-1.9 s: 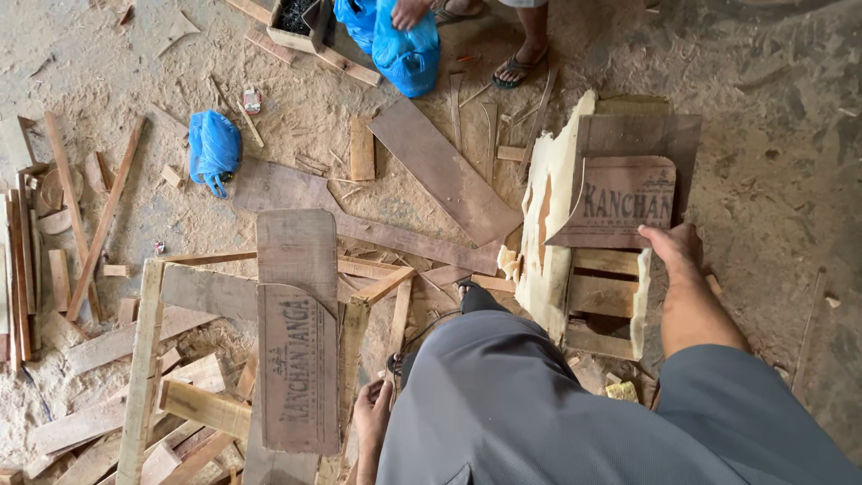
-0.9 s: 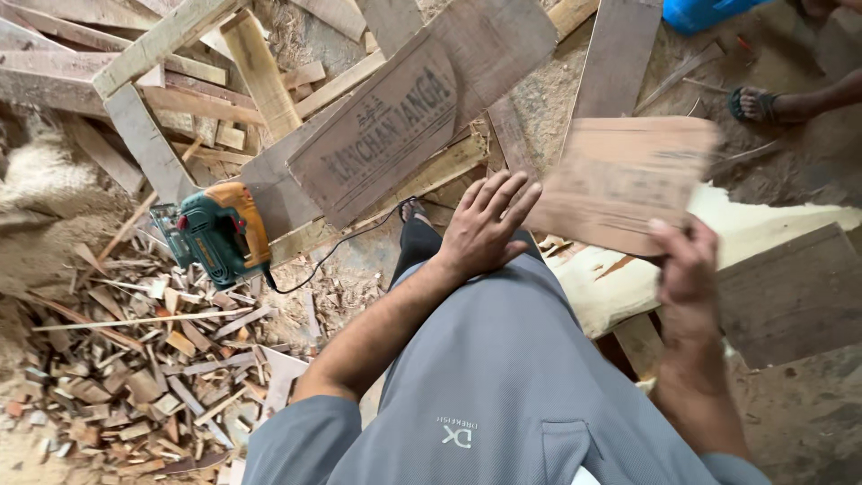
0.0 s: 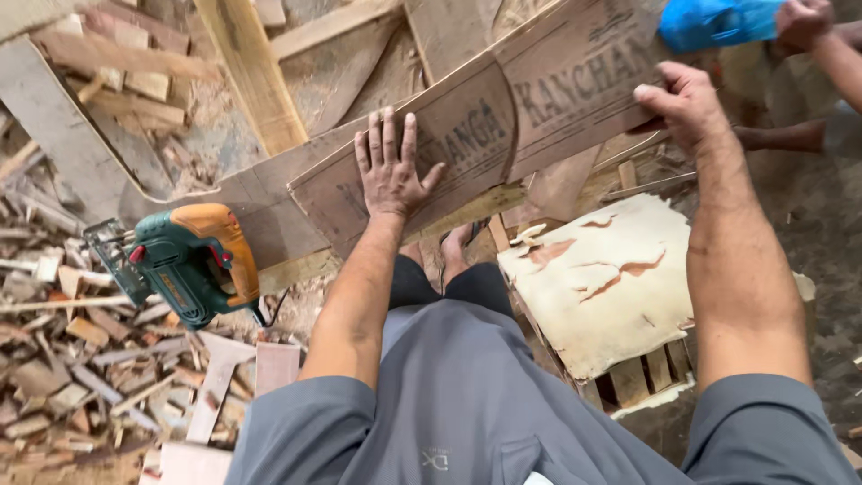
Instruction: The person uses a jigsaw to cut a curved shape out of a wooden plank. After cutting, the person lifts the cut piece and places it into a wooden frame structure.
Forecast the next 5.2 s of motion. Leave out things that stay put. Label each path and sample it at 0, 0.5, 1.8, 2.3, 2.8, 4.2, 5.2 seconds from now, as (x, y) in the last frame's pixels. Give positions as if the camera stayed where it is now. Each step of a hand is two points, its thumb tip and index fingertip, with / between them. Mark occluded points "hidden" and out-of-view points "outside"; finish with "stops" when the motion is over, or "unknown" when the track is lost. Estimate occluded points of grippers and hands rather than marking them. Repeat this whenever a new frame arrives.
short plywood piece printed KANCHAN: (582, 78) (571, 66) (566, 70) (565, 76) (563, 82) hidden hidden
left hand: (450, 157)/(410, 102) (448, 161)/(411, 107) (436, 168)/(404, 117) (430, 170)/(397, 120) (417, 170)/(388, 116) (730, 19)/outside outside
right hand: (617, 75)/(629, 83) (622, 51)/(634, 47) (602, 67)/(646, 27) unknown

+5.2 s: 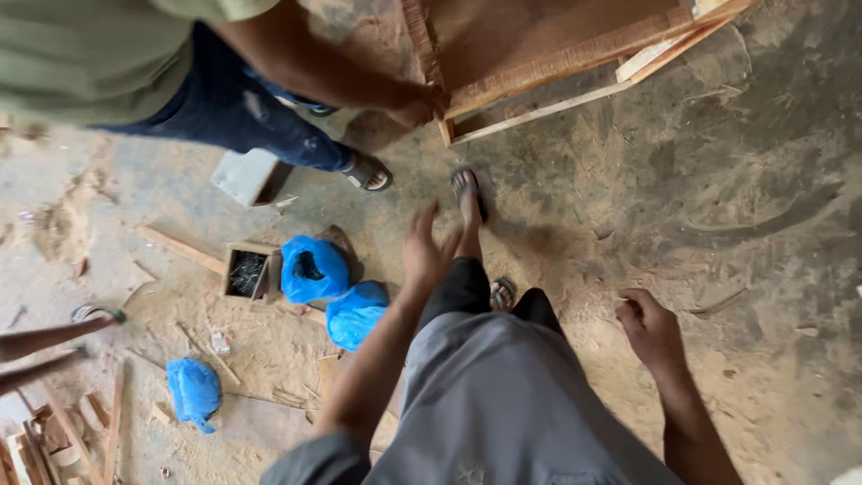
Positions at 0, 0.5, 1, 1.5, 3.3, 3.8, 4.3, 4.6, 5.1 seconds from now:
left hand: (461, 224)/(434, 191) outside outside outside outside outside (513, 140)/(490, 161) (591, 184)/(564, 199) (588, 217)/(558, 233)
right hand: (613, 298)/(618, 285) (598, 193)/(604, 209) (695, 14)/(698, 10) outside unknown

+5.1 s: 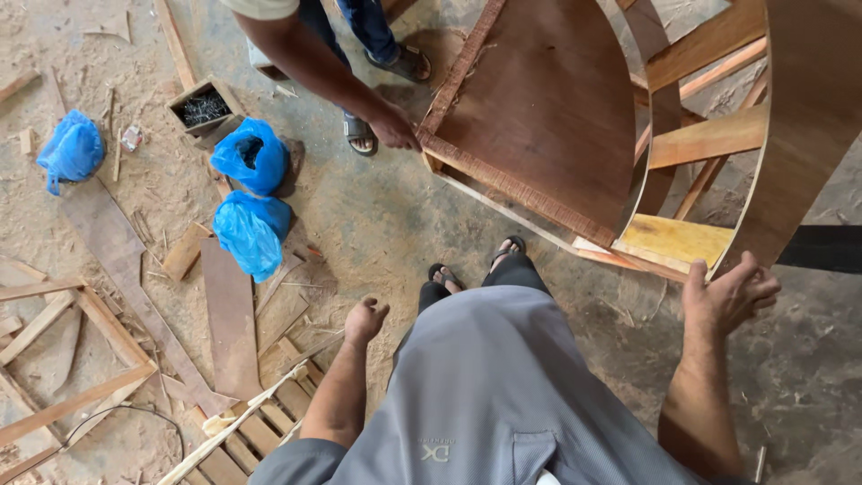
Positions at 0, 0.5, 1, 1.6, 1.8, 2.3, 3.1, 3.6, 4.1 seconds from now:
left hand: (399, 298)/(380, 291) (445, 272)/(424, 264) (456, 282)/(432, 276) (471, 261)/(448, 254) (473, 260)/(448, 252) (492, 212)/(470, 196) (444, 252)/(424, 240) (454, 244)/(435, 233) (458, 244)/(439, 229)
right hand: (700, 258)/(754, 246) (756, 207)/(813, 185) (731, 187)/(801, 164) (734, 191)/(805, 163) (734, 189)/(806, 161) (734, 187)/(805, 160) (737, 190)/(812, 149) unknown

